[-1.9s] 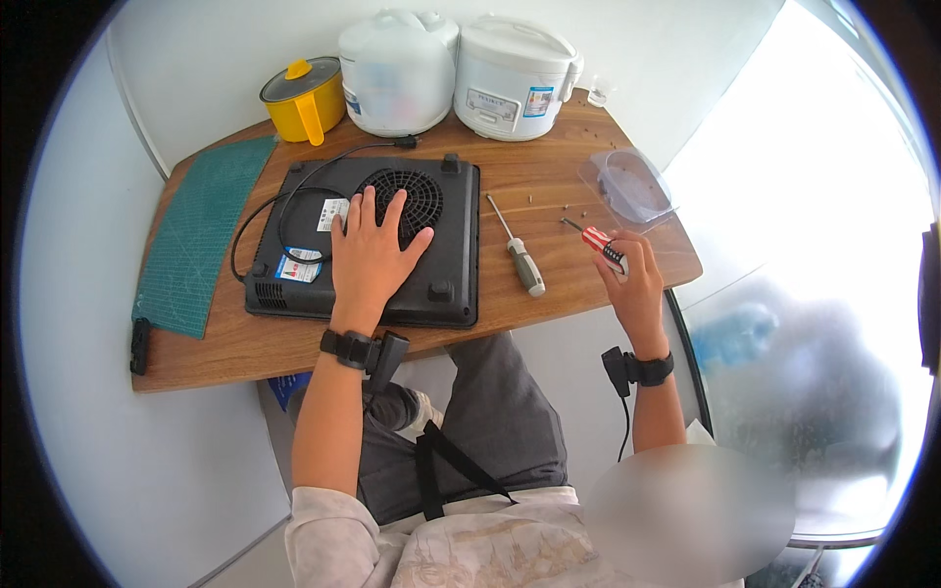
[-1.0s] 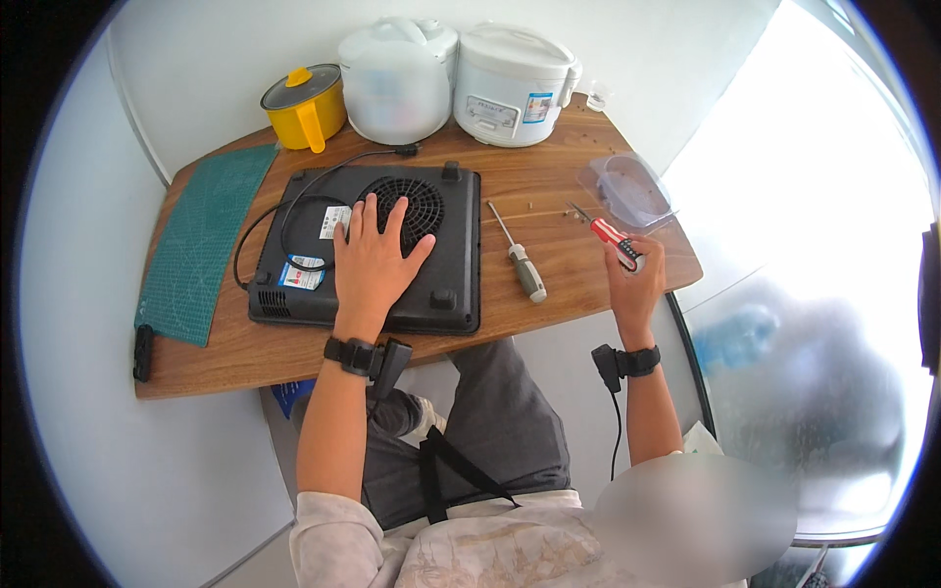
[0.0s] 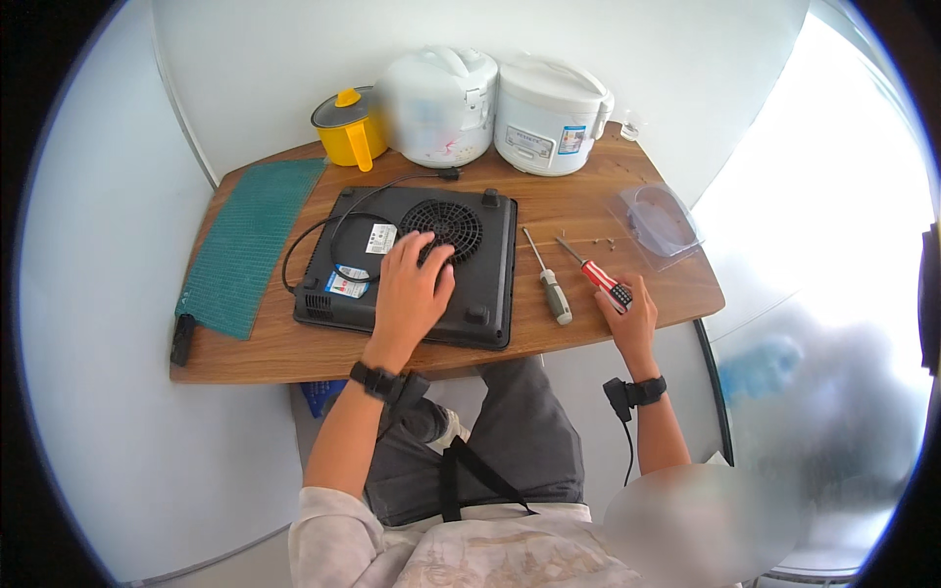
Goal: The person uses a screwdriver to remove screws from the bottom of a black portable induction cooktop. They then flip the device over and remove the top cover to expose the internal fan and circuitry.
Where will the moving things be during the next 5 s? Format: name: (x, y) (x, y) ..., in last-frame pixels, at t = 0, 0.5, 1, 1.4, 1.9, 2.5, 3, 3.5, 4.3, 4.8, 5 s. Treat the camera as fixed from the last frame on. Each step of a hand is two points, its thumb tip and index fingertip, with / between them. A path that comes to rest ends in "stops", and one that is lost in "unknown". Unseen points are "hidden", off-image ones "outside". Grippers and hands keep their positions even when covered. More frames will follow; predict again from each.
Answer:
black induction cooktop body: (409, 265) (411, 266) (408, 294) (406, 303) (390, 270) (313, 214) (303, 223) (303, 275) (367, 285) (393, 279) (394, 280)
black cooktop top cover: hidden hidden hidden hidden (427, 277) (309, 206) (301, 215) (300, 270) (366, 279) (391, 273) (392, 274)
left hand: (449, 273)/(448, 249) (476, 368)/(453, 300) (424, 381)/(433, 347) (396, 390)/(398, 356) (348, 353)/(299, 316) (193, 229)/(200, 214) (186, 186)/(209, 194) (193, 295)/(219, 287) (261, 295)/(285, 297) (285, 260)/(309, 265) (285, 260)/(309, 264)

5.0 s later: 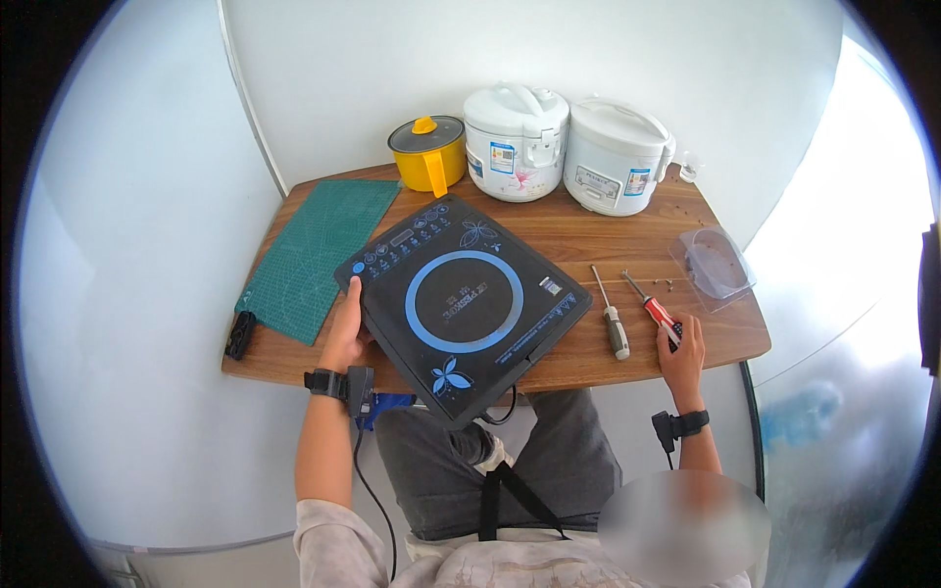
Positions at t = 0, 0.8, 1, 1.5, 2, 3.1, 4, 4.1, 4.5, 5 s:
black induction cooktop body: (460, 306) (464, 305) (477, 300) (493, 300) (490, 302) (514, 303) stops
black cooktop top cover: (459, 300) (461, 297) (473, 292) (485, 293) (480, 288) (433, 290) (311, 256) (295, 247) (225, 273) (209, 284)
left hand: (355, 275)/(377, 282) (394, 334)/(386, 314) (401, 316)/(399, 300) (417, 349)/(416, 329) (419, 354)/(398, 328) (379, 367)/(364, 345) (326, 369)/(299, 336) (311, 363)/(287, 337) (223, 344)/(220, 345) (209, 349)/(206, 346)
right hand: (664, 329)/(674, 319) (575, 292)/(580, 283) (585, 314)/(593, 303) (589, 353)/(603, 343) (595, 346)/(600, 338) (586, 322)/(580, 305) (372, 329)/(366, 266) (391, 341)/(374, 272) (576, 376)/(542, 307) (685, 370)/(681, 322)

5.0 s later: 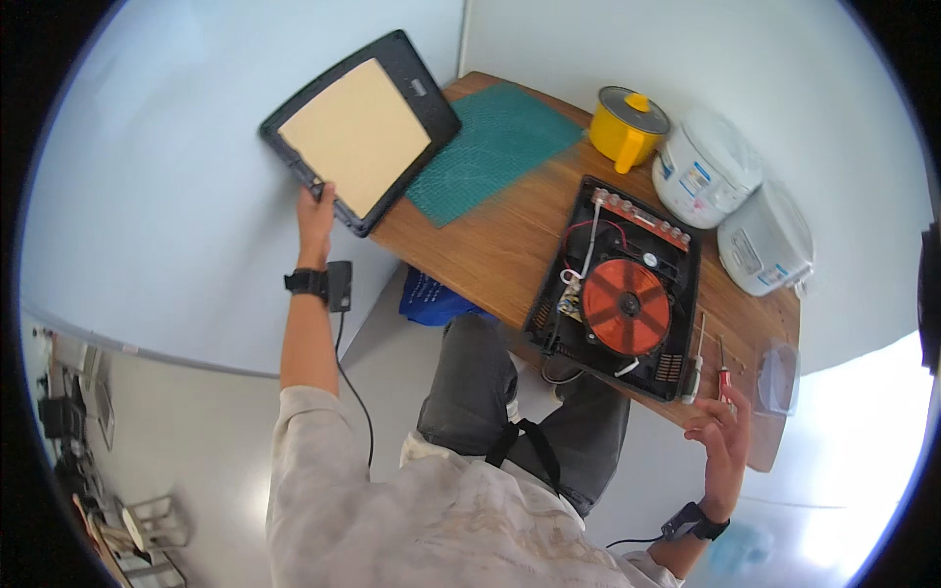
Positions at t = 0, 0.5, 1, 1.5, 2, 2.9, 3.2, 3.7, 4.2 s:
black cooktop top cover: (360, 132) (359, 131) (384, 142) (410, 173) (420, 156) (469, 153) (476, 153) stops
left hand: (331, 183)/(327, 180) (313, 196)/(304, 191) (426, 262)/(408, 244) (355, 212)/(326, 207) (380, 184)/(354, 177) (421, 176)/(410, 174) (422, 172)/(415, 177) (422, 160)/(418, 160) (358, 197)/(340, 175)
right hand: (705, 423)/(724, 386) (719, 431)/(735, 413) (667, 384)/(693, 373) (669, 379)/(691, 364) (675, 382)/(695, 364) stops

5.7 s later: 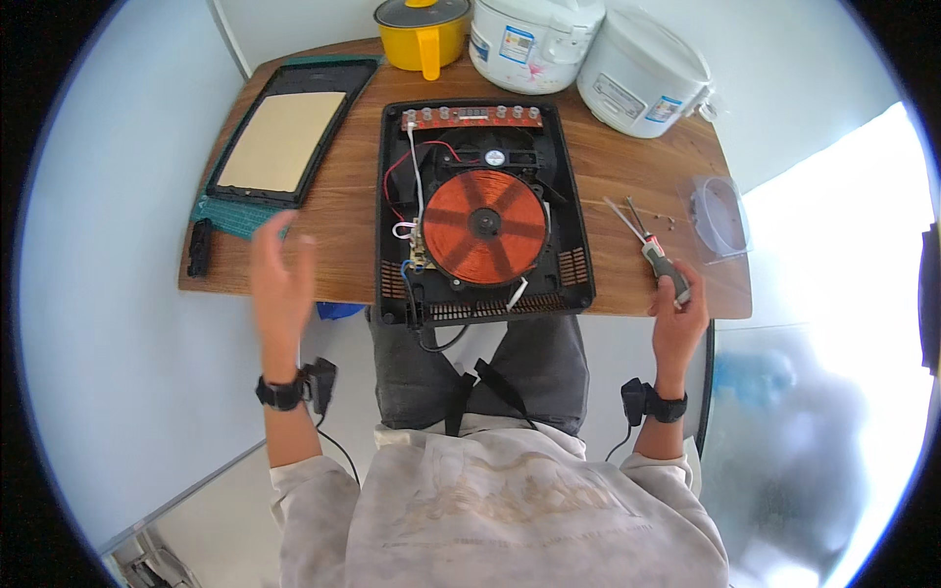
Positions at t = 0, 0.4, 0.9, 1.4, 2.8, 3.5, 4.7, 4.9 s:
black induction cooktop body: (481, 213) (481, 213) (481, 213) (481, 213) (463, 206) (460, 198) stops
gray-handled screwdriver: (656, 257) (686, 294) (640, 270) (628, 273) (581, 153) (606, 217) (581, 228) (576, 227)
left hand: (301, 239)/(288, 215) (528, 290)/(534, 267) (507, 274)/(505, 234) (421, 258)/(419, 221) (435, 282)/(409, 271) (437, 249)/(420, 231) (504, 273)/(503, 235) (505, 273)/(506, 236)
right hand: (668, 279)/(677, 265) (719, 289)/(720, 288) (666, 257)/(673, 256) (661, 258)/(665, 255) (624, 156)/(609, 156) (644, 189)/(642, 197) (595, 205)/(622, 203) (588, 201)/(615, 196)

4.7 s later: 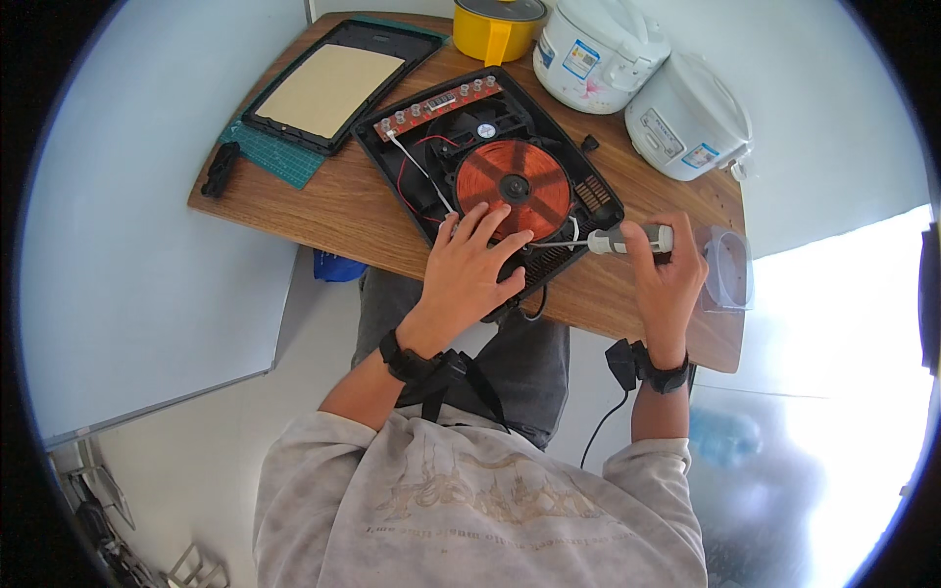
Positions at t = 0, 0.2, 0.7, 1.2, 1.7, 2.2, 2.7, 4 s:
gray-handled screwdriver: (606, 241) (602, 238) (594, 225) (595, 204) (575, 217) (561, 220) (561, 221) (585, 285)
left hand: (515, 270)/(524, 233) (516, 270)/(526, 234) (516, 269)/(527, 234) (518, 268)/(527, 234) (517, 268)/(527, 233) (517, 269)/(525, 234) (516, 266)/(525, 231) (502, 251)/(526, 212)
right hand: (622, 223)/(647, 229) (617, 218)/(642, 220) (607, 208)/(631, 193) (618, 177)/(632, 162) (578, 210)/(592, 157) (567, 224)/(578, 180) (572, 225)/(584, 191) (591, 306)/(620, 272)

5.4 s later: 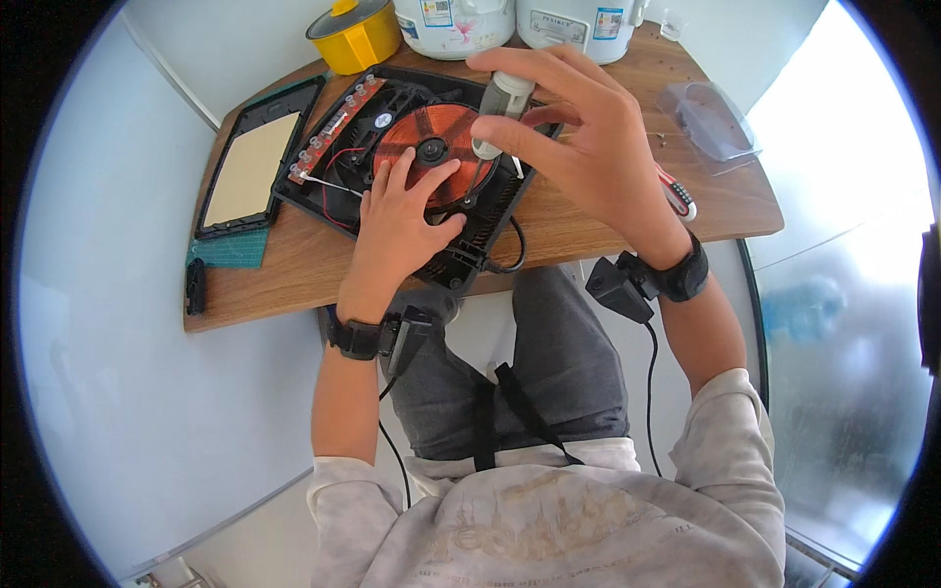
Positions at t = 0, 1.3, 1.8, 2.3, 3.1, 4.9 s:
gray-handled screwdriver: (494, 125) (441, 123) (536, 127) (528, 147) (516, 170) (482, 108)
right hand: (500, 114)/(478, 68) (457, 126)/(404, 63) (534, 133)/(547, 49) (523, 157)/(542, 81) (511, 184)/(522, 120) (463, 97)/(475, 47)

